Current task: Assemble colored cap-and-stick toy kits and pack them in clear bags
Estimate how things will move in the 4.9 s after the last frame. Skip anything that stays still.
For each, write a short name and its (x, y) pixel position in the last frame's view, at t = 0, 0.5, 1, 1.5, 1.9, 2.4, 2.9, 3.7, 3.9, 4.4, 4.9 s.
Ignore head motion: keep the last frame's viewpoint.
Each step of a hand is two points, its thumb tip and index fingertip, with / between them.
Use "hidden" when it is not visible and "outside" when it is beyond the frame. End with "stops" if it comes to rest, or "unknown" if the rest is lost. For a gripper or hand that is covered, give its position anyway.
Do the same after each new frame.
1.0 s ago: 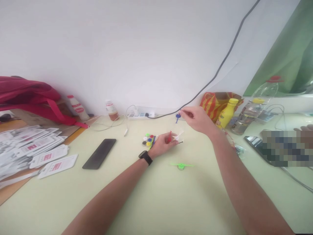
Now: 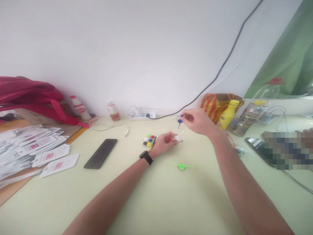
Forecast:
clear bag of colored toys: (175, 138) (174, 137) (165, 125) (172, 133) (175, 132) (173, 134) (173, 132) (167, 135) (166, 136) (166, 136) (166, 139)
blue cap-and-stick toy: (179, 121) (176, 133) (159, 123) (170, 134) (175, 133) (173, 137) (172, 134) (167, 136) (167, 137) (167, 138) (168, 140)
green cap-and-stick toy: (182, 167) (182, 167) (182, 167) (182, 167) (182, 167) (182, 167) (182, 167) (182, 168) (168, 146) (170, 122) (169, 135)
left hand: (180, 143)/(178, 137) (179, 141)/(177, 138) (168, 125)/(168, 125) (178, 141)/(176, 133) (169, 125)/(166, 118) (172, 129)/(175, 120) (165, 122)/(170, 124) (167, 125)/(167, 126) (167, 126)/(167, 128) (168, 127)/(169, 129) (169, 129)/(169, 131)
right hand: (183, 119)/(183, 121) (178, 126)/(179, 129) (172, 134)/(173, 137) (180, 126)/(177, 120) (183, 121)/(184, 121) (183, 126)/(183, 123) (182, 123)/(182, 120) (173, 166)/(171, 167) (171, 138)/(169, 138) (176, 119)/(173, 121) (175, 128)/(173, 128)

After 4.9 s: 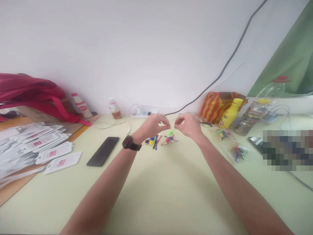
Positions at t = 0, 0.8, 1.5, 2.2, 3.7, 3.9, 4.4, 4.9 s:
clear bag of colored toys: (169, 137) (168, 138) (171, 139) (167, 140) (177, 154) (176, 169) stops
blue cap-and-stick toy: (171, 138) (170, 138) (172, 140) (169, 141) (177, 155) (176, 171) (173, 172) (175, 169)
green cap-and-stick toy: (172, 133) (172, 134) (173, 135) (170, 137) (177, 150) (178, 164) (174, 167) (178, 164)
left hand: (172, 127)/(171, 129) (171, 128)/(171, 130) (173, 133)/(173, 131) (173, 132)/(170, 132) (172, 132)/(172, 135) (170, 148)/(169, 150) (167, 149)/(168, 148) (171, 151)/(170, 145)
right hand: (177, 126)/(176, 126) (169, 134)/(171, 134) (176, 132)/(173, 134) (179, 136)/(175, 136) (184, 138)/(184, 141) (183, 153)/(182, 157) (184, 152)/(180, 150) (182, 151)/(180, 145)

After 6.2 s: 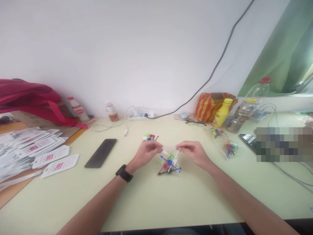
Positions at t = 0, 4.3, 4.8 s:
clear bag of colored toys: (169, 163) (200, 135) (200, 134)
right hand: (178, 148)/(176, 149) (197, 144)/(194, 144) (196, 144)/(193, 142)

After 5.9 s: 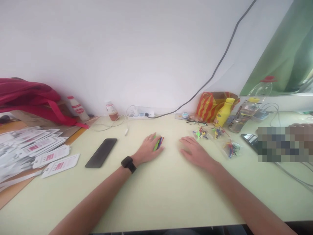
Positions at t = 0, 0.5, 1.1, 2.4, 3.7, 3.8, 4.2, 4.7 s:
red cap: (163, 143) (175, 152) (177, 151) (177, 151) (171, 150) (171, 152) (169, 152) (169, 154)
red stick: (162, 141) (189, 171) (188, 169) (190, 167) (168, 153) (168, 154) (167, 155) (164, 157)
blue cap: (161, 146) (172, 154) (168, 149) stops
blue stick: (159, 143) (180, 167) (182, 164) (182, 144) stops
yellow cap: (158, 151) (167, 160) hidden hidden (164, 163) stops
black cap: (153, 147) (161, 154) hidden hidden hidden hidden hidden hidden
white cap: (157, 144) (167, 152) hidden hidden hidden hidden hidden hidden
green stick: (157, 145) (164, 150) (177, 160) stops
black stick: hidden hidden (184, 163) (177, 164) stops
left hand: (165, 149)/(163, 137) (167, 157)/(170, 148) (170, 163)/(175, 152) (175, 168)/(179, 162) (175, 154)/(174, 149) (175, 155)/(175, 150) (173, 158)/(172, 151) (172, 159)/(171, 154)
right hand: (182, 150)/(179, 141) (175, 159)/(169, 149) (183, 165)/(179, 159) (196, 168)/(196, 167) (177, 153)/(174, 152) (177, 153)/(174, 153) (177, 154)/(174, 155) (175, 156)/(175, 160)

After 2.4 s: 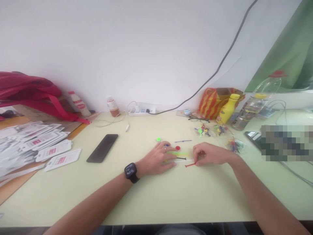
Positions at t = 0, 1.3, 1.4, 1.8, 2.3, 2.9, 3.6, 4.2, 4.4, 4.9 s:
red cap: (178, 148) (172, 147) (172, 149) stops
red stick: (191, 164) (168, 150) (168, 151) (167, 152) (165, 154) (164, 155) (172, 152) stops
left hand: (176, 165)/(180, 159) (176, 151)/(175, 146) (176, 152)/(176, 147) (174, 155)/(173, 148) (173, 156)/(172, 152) (173, 155)/(172, 153) (171, 153)/(168, 151) (171, 153)/(171, 148) stops
right hand: (197, 166)/(197, 165) (178, 150)/(175, 149) (178, 150)/(175, 150) (178, 152)/(175, 152) (176, 154)/(176, 157) (175, 152)/(176, 155) (177, 151)/(173, 139) (180, 150)/(183, 130) (179, 152)/(179, 133) (183, 143)/(190, 158)

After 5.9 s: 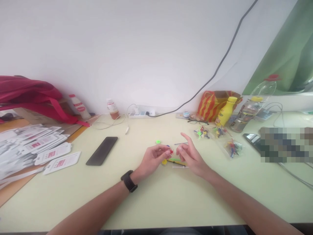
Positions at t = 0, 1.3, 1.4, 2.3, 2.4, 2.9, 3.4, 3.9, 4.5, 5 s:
red cap: (171, 151) (171, 151) (171, 151) (170, 151) (171, 151) (171, 152) (171, 152) (170, 151) (183, 145) (197, 141)
red stick: (173, 152) (173, 152) (173, 151) (174, 151) (174, 151) (173, 153) (173, 152) (172, 153) (184, 146) (196, 143)
left hand: (171, 153)/(171, 151) (171, 154)/(170, 151) (171, 153)/(170, 151) (171, 154)/(170, 150) (171, 154)/(170, 150) (172, 154)/(171, 151) (172, 154)/(171, 151) (171, 154)/(170, 150) (169, 152)/(168, 145) (161, 148)/(163, 140)
right hand: (180, 148)/(177, 142) (180, 149)/(178, 150) (182, 147)/(187, 162) (177, 149)/(179, 136) (178, 147)/(178, 138) (177, 151)/(181, 154) (177, 152)/(176, 148) (180, 148)/(185, 156) (183, 144)/(182, 147) (198, 147)/(199, 147)

